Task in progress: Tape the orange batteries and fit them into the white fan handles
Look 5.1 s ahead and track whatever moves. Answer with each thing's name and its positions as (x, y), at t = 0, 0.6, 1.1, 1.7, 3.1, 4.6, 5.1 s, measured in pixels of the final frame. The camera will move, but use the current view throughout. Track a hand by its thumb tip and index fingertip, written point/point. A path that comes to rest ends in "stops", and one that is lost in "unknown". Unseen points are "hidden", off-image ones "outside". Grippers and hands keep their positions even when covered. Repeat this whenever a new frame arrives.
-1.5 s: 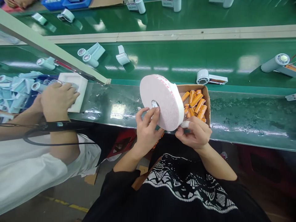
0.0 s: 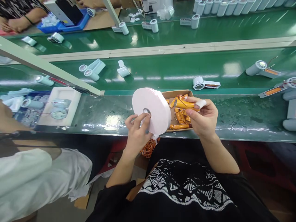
white tape roll: (151, 111) (158, 114) (159, 109) (172, 123) (137, 111) (123, 118) (115, 116)
orange battery: (184, 104) (184, 105) (209, 102) outside (203, 69) (189, 64) (189, 64)
white handheld fan body: (123, 69) (123, 69) (123, 69) (123, 69) (185, 77) (185, 71) (185, 71)
left hand: (146, 127)/(152, 114) (148, 125)/(161, 117) (162, 125)/(165, 115) (162, 133)/(165, 125) (178, 83)/(178, 84) (128, 131)/(126, 121) (135, 131)/(124, 119)
right hand: (185, 111)/(192, 109) (182, 111)/(188, 110) (200, 105)/(209, 86) (287, 64)/outside (199, 77)/(201, 67) unknown

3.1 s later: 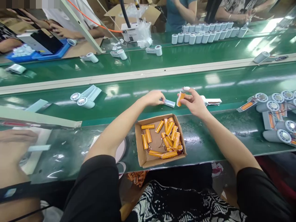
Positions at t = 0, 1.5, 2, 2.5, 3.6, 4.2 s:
white tape roll: (116, 148) (100, 157) (83, 164) (90, 166) (109, 164) (124, 164)
orange battery: (180, 99) (200, 86) stops
orange battery: hidden hidden hidden hidden (146, 156) (169, 144)
white handheld fan body: (166, 102) (197, 93) stops
left hand: (162, 104)/(162, 105) (109, 168)/(107, 153) (117, 169)/(101, 157) (125, 170)/(104, 159) (117, 170)/(122, 161) (137, 167)/(137, 163)

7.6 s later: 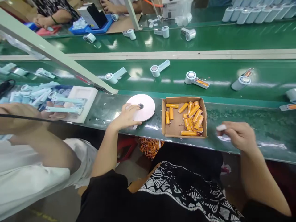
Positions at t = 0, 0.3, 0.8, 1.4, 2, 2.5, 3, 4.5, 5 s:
white tape roll: (141, 107) (141, 111) (141, 113) (141, 112) (145, 108) (144, 108) (141, 103) (171, 116) (179, 126)
left hand: (142, 122)/(142, 109) (141, 127)/(139, 113) (141, 131)/(141, 115) (132, 126)/(141, 116) (134, 121)/(144, 109) (147, 130)/(144, 108) (161, 129)/(150, 106) (162, 130)/(170, 120) (163, 138)/(175, 129)
right hand: (221, 130)/(215, 135) (192, 142)/(189, 143) (192, 139)/(193, 142) (192, 137)/(191, 140) (180, 141)/(179, 142) (178, 141)/(174, 136) (164, 160)/(168, 162) (200, 128)/(203, 126) (200, 131)/(203, 131)

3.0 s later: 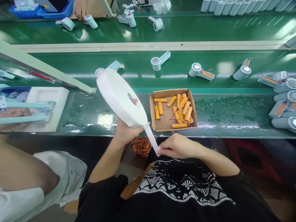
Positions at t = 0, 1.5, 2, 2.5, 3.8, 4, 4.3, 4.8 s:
white tape roll: (122, 99) (157, 108) (167, 118) (165, 116) (153, 118) (126, 119) stops
orange battery: hidden (196, 102) (192, 105) (189, 108) outside (256, 99) (266, 122) (276, 137)
white handheld fan body: (160, 61) (160, 61) (160, 61) (160, 61) (160, 61) (160, 61) (160, 61) (195, 75)
left hand: (150, 125)/(134, 102) (152, 126)/(158, 113) (154, 133)/(165, 122) (154, 133)/(164, 120) (155, 132)/(153, 119) (131, 127)/(126, 117) (161, 82)/(161, 83) (195, 78)/(192, 75)
right hand: (158, 154)/(162, 155) (189, 117)/(191, 114) (189, 120)/(191, 119) (191, 127)/(185, 126) outside (262, 101)/(273, 96) (266, 123)/(275, 125) (281, 134)/(286, 131)

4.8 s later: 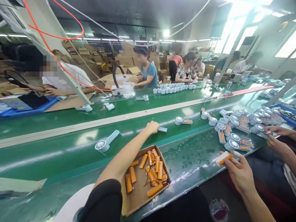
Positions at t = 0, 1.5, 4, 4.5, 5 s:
white tape roll: (79, 207) (79, 207) (98, 195) (111, 185) (120, 180)
orange battery: (224, 159) hidden (190, 123) stops
orange battery: hidden hidden (148, 166) (152, 174) (152, 172)
white handheld fan body: (157, 129) (164, 127) (185, 121) stops
left hand: (160, 130)/(157, 127) (164, 123)/(165, 125) (111, 219)/(101, 202) (109, 215)/(116, 195) (111, 209)/(127, 187)
right hand: (223, 156)/(227, 151) (165, 132)/(164, 129) (152, 168)/(148, 169) (150, 182)/(146, 179) (149, 185)/(155, 183)

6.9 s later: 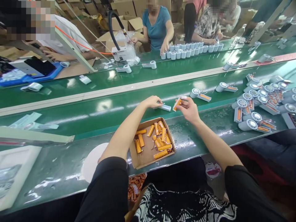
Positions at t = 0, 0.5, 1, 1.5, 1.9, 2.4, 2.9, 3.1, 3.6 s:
white tape roll: (99, 163) (99, 163) (99, 163) (102, 161) (101, 157) (54, 172) (109, 157) (112, 155) (123, 148)
orange battery: (177, 104) (168, 104) (159, 103) stops
orange battery: hidden hidden hidden hidden (137, 142) (137, 142) (140, 140) (143, 141) (148, 130)
left hand: (161, 106)/(160, 106) (164, 99)/(164, 99) (160, 97)/(159, 96) (119, 154)/(118, 149) (109, 173)/(101, 159) (103, 171)/(90, 168) (126, 170)/(111, 159) (125, 169)/(114, 159) (126, 165)/(122, 155)
right hand: (176, 106)/(180, 100) (169, 108)/(168, 104) (178, 112)/(173, 110) outside (151, 165)/(142, 162) (136, 191)/(137, 189) (143, 147)/(142, 144) (151, 140)/(146, 136) (153, 133)/(151, 128)

